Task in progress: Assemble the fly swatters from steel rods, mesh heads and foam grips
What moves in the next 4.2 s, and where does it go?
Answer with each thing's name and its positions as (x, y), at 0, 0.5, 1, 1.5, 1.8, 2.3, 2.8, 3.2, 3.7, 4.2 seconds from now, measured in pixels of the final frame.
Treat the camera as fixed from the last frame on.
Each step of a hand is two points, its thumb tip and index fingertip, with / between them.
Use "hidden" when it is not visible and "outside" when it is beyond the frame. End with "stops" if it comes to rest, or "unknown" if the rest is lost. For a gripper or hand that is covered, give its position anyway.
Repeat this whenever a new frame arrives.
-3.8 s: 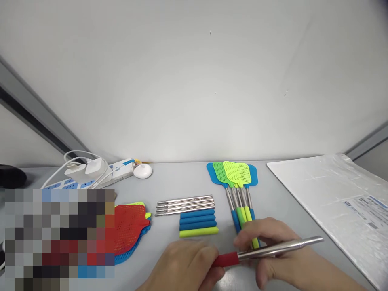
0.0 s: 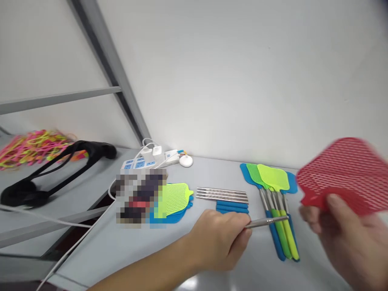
steel rod with red foam grip: (247, 226) (243, 221) (243, 221) (260, 236) (259, 234) (257, 238) (255, 200) (269, 223) (261, 214) (262, 195)
red mesh swatter head: (346, 176) (326, 189) (313, 187) (306, 191) (306, 191) (312, 201) (373, 171) outside outside outside
left hand: (245, 232)/(245, 235) (245, 229)/(246, 233) (247, 228)/(245, 234) (261, 234)/(264, 256) (260, 232)/(264, 253) (259, 231)/(257, 258) (235, 214)/(226, 222) (248, 224)/(243, 220) (240, 216)/(228, 222) (230, 198)/(221, 199)
right hand: (324, 218)/(314, 224) (307, 206)/(293, 228) (292, 202)/(294, 236) (288, 209)/(288, 227) (285, 210)/(293, 237) (275, 219)/(280, 239) (320, 180)/(326, 201) (295, 207)/(291, 218) (320, 195)/(309, 216) (335, 182)/(316, 197)

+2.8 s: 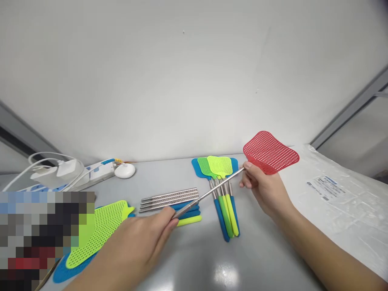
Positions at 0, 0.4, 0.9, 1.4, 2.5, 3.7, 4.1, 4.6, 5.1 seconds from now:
steel rod with red foam grip: (194, 203) (205, 224) (199, 216) (200, 195) (217, 182) (238, 184) (236, 186) (243, 198) (246, 201)
red mesh swatter head: (270, 153) (313, 178) (320, 177) (322, 165) (353, 149) hidden hidden (332, 148) (326, 152)
left hand: (177, 225)/(169, 237) (186, 234)/(184, 229) (179, 226)/(169, 238) (170, 209)/(163, 213) (154, 201)/(140, 209) (170, 216)/(160, 217) (170, 216)/(161, 217) (186, 229)/(177, 228) (180, 226)/(170, 227)
right hand: (241, 168)/(247, 185) (223, 200)/(223, 211) (242, 181)/(236, 203) (250, 166)/(241, 183) (268, 151)/(270, 170) (252, 162)/(257, 178) (253, 163)/(258, 181) (228, 185)/(215, 192) (230, 187)/(213, 196)

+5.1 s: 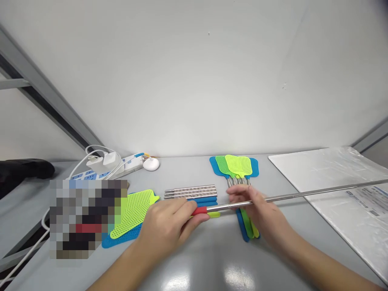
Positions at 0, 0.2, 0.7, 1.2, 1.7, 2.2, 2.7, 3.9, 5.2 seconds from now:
steel rod with red foam grip: (270, 200) (260, 187) (258, 188) (267, 205) (275, 220) (245, 183) (244, 212) (212, 183) (222, 225)
red mesh swatter head: (380, 151) (376, 153) (372, 161) (362, 158) (354, 155) (345, 152) (344, 204) (313, 152) (266, 174)
left hand: (202, 215)/(193, 216) (184, 199)/(177, 205) (169, 188)/(159, 208) (190, 207)/(181, 226) (202, 219)/(195, 230) (180, 194)/(170, 210) (200, 212)/(190, 228) (175, 186)/(163, 204) (218, 227)/(223, 252)
right hand: (252, 184)/(234, 192) (269, 167)/(261, 186) (254, 185)/(263, 191) (245, 209)/(257, 213) (240, 231)/(244, 221) (264, 180)/(262, 179) (233, 221)/(236, 218) (295, 156)/(270, 160) (239, 208)/(235, 203)

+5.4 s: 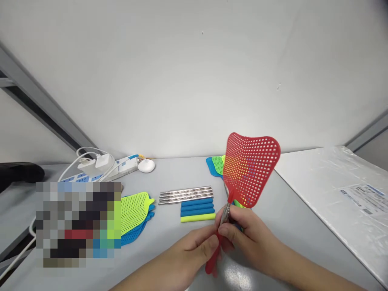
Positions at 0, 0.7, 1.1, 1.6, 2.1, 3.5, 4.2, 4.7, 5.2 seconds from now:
steel rod with red foam grip: (221, 228) (249, 209) (242, 208) (241, 207) (242, 206) (237, 202) stops
red mesh swatter head: (249, 168) (232, 160) (229, 163) (229, 165) stops
lime green foam grip: (198, 217) (198, 217) (198, 217) (198, 217) (198, 217) (203, 233) (201, 257) (185, 227) (185, 225)
steel telescopic rod: (186, 190) (186, 190) (186, 190) (186, 190) (186, 190) (178, 198) (204, 177) (256, 212) (259, 199)
left hand: (219, 235)/(228, 256) (226, 249)/(228, 259) (225, 246)/(225, 258) (225, 246)/(226, 258) (227, 247)/(226, 258) (208, 231)/(200, 229) (209, 254)/(205, 244) (202, 225)/(198, 221) (196, 225)/(194, 235)
right hand: (218, 222)/(221, 236) (237, 181)/(249, 196) (235, 183)/(245, 198) (236, 182)/(246, 196) (235, 181)/(244, 194) (188, 191)/(195, 195) (212, 179)/(217, 176) (240, 208)/(237, 205) (251, 204)/(244, 201)

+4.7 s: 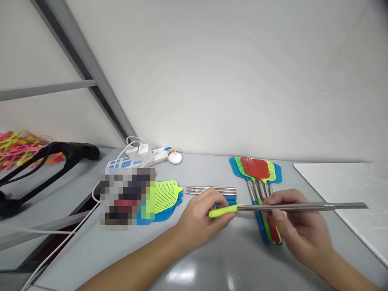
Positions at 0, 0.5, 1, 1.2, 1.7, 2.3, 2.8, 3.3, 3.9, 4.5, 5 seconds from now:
lime green foam grip: (223, 211) (221, 211) (225, 216) (227, 217) (231, 227) (210, 208) (205, 209) (197, 204) (217, 220) (223, 216) hidden
steel telescopic rod: (300, 207) (305, 195) (289, 207) (288, 205) (266, 223) (245, 208) (236, 213) (229, 209) (240, 216) (239, 218) (197, 174)
left hand: (232, 215)/(227, 211) (226, 214)/(223, 222) (231, 218)/(230, 226) (233, 221)/(229, 228) (236, 233)/(239, 229) (188, 173)/(207, 186) (183, 168)/(186, 183) (173, 164)/(176, 178) (203, 196)/(214, 213) (235, 217)/(223, 218) (202, 181)/(202, 177)
right hand: (273, 206)/(269, 203) (286, 204)/(279, 199) (269, 214)/(264, 208) (269, 213)/(264, 209) (250, 229)/(247, 224) (247, 218)/(246, 214) (249, 224)/(231, 215) (247, 225)/(237, 225) (250, 222)/(248, 231) (255, 219)/(246, 216) (226, 175)/(232, 154)

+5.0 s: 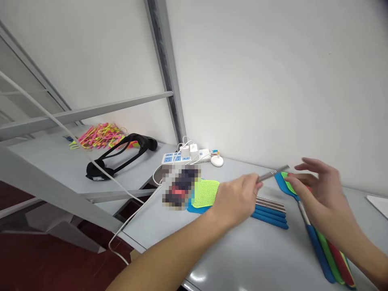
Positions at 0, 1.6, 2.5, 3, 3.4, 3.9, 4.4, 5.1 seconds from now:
steel rod with red foam grip: (335, 249) (335, 249) (332, 231) (327, 232) (327, 233) (326, 235) (366, 242) (335, 233)
red mesh swatter head: (311, 185) (311, 185) (321, 183) (317, 184) (311, 180) (303, 177) (331, 181) (338, 190)
steel telescopic rod: (265, 176) (313, 256) (322, 259) (328, 263) (335, 265) (336, 263) (334, 262) (328, 259)
lime green mesh swatter head: (206, 193) hidden (384, 275) (374, 255) (351, 236) (331, 218) (378, 230) outside
bunch of blue and green fly swatters: (309, 222) (309, 222) (314, 212) (312, 212) (312, 209) (308, 207) (316, 212) (333, 216)
left hand: (259, 185)/(255, 181) (300, 251)/(293, 251) (326, 261)/(311, 250) (326, 268)/(313, 245) (324, 267)/(315, 250) (318, 263)/(312, 251) (320, 262)/(321, 244) (326, 265)/(313, 225)

